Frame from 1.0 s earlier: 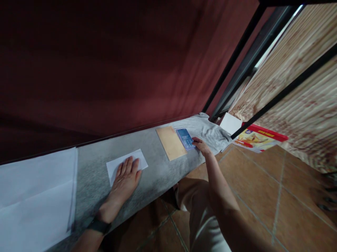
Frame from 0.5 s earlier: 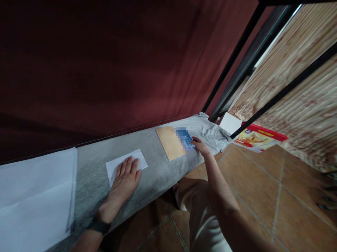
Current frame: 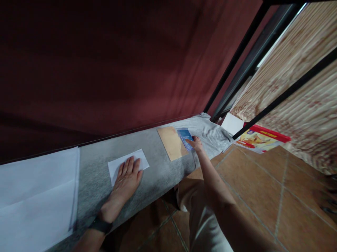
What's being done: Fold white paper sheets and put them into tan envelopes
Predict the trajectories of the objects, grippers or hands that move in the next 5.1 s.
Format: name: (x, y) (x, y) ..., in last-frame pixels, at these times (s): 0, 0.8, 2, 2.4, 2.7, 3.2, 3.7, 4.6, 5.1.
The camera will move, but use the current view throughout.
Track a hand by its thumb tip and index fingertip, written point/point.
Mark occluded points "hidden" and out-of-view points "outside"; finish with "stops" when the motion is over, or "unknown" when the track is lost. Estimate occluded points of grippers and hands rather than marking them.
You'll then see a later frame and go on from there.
left hand: (139, 171)/(138, 161) (139, 172)/(138, 161) (139, 171)/(138, 161) (139, 171)/(138, 161) (140, 171)/(138, 161) (140, 171)/(138, 161) (140, 171)/(139, 161) (131, 176)/(132, 162) (127, 177)/(124, 164)
right hand: (186, 140)/(190, 138) (189, 140)/(190, 138) (192, 142)/(191, 143) (188, 141)/(190, 140) (183, 142)/(190, 137) (183, 142)/(191, 137) (183, 141)/(191, 136) (127, 174)/(125, 161) (132, 172)/(133, 159)

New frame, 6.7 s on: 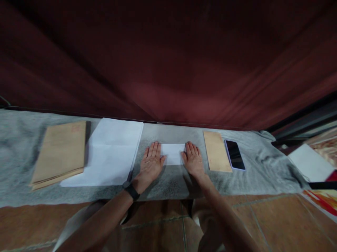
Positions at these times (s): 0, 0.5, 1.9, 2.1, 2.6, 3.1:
left hand: (164, 156)/(160, 145) (164, 155)/(161, 145) (173, 156)/(172, 147) (175, 159)/(174, 148) (170, 158)/(171, 148) (163, 155)/(164, 147)
right hand: (184, 153)/(186, 145) (183, 153)/(183, 153) (186, 152)/(182, 146) (186, 150)/(184, 144) (174, 156)/(175, 147) (177, 155)/(177, 146)

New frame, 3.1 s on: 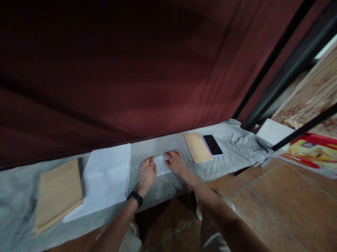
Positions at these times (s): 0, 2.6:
tan envelope: (60, 191) (134, 140)
left hand: (154, 165)/(154, 158) (154, 151)/(148, 151)
right hand: (166, 162)/(164, 154) (170, 150)/(162, 152)

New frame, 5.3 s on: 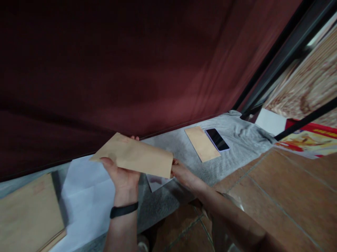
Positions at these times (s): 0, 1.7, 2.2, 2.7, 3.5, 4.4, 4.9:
folded white paper sheet: (158, 181) (158, 181) (158, 181) (159, 178) (161, 174) (176, 156) (173, 152)
tan envelope: (136, 156) (157, 165) (169, 161) (161, 169) (129, 171) (130, 169) (128, 166)
left hand: (98, 156)/(120, 139) (113, 154)/(133, 138) (162, 172)/(150, 143) (161, 176)/(170, 154) (138, 179)/(132, 152) (140, 177)/(132, 152) (140, 173)/(132, 148)

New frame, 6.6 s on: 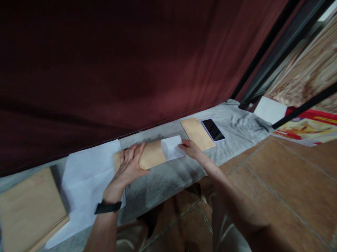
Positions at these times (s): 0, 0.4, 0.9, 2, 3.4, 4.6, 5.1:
tan envelope: (141, 157) (145, 157) (148, 159) (149, 156) (150, 144) (151, 161) (152, 161)
left hand: (147, 169)/(143, 144) (151, 168)/(149, 144) (154, 169)/(153, 144) (155, 167)/(152, 143) (160, 155)/(158, 152) (156, 156)/(151, 145) (158, 158)/(155, 147)
right hand: (179, 147)/(180, 150) (173, 150)/(173, 154) (169, 154)/(166, 157) (172, 151)/(173, 142) (167, 155)/(167, 150) (164, 168)/(165, 169) (170, 160)/(168, 160)

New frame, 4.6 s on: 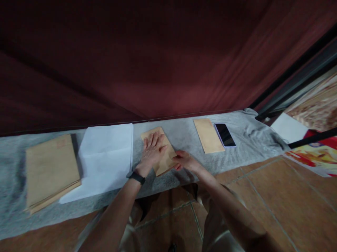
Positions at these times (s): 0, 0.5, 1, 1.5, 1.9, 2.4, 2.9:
left hand: (165, 146)/(162, 135) (166, 149)/(165, 138) (169, 158)/(170, 146) (175, 172)/(175, 157) (176, 183)/(179, 170) (161, 145)/(162, 136) (161, 141)/(160, 132)
right hand: (170, 160)/(171, 161) (178, 154)/(175, 154) (175, 156)/(167, 148) (176, 154)/(168, 149) (169, 155)/(162, 149) (163, 163)/(161, 151) (163, 166)/(162, 152)

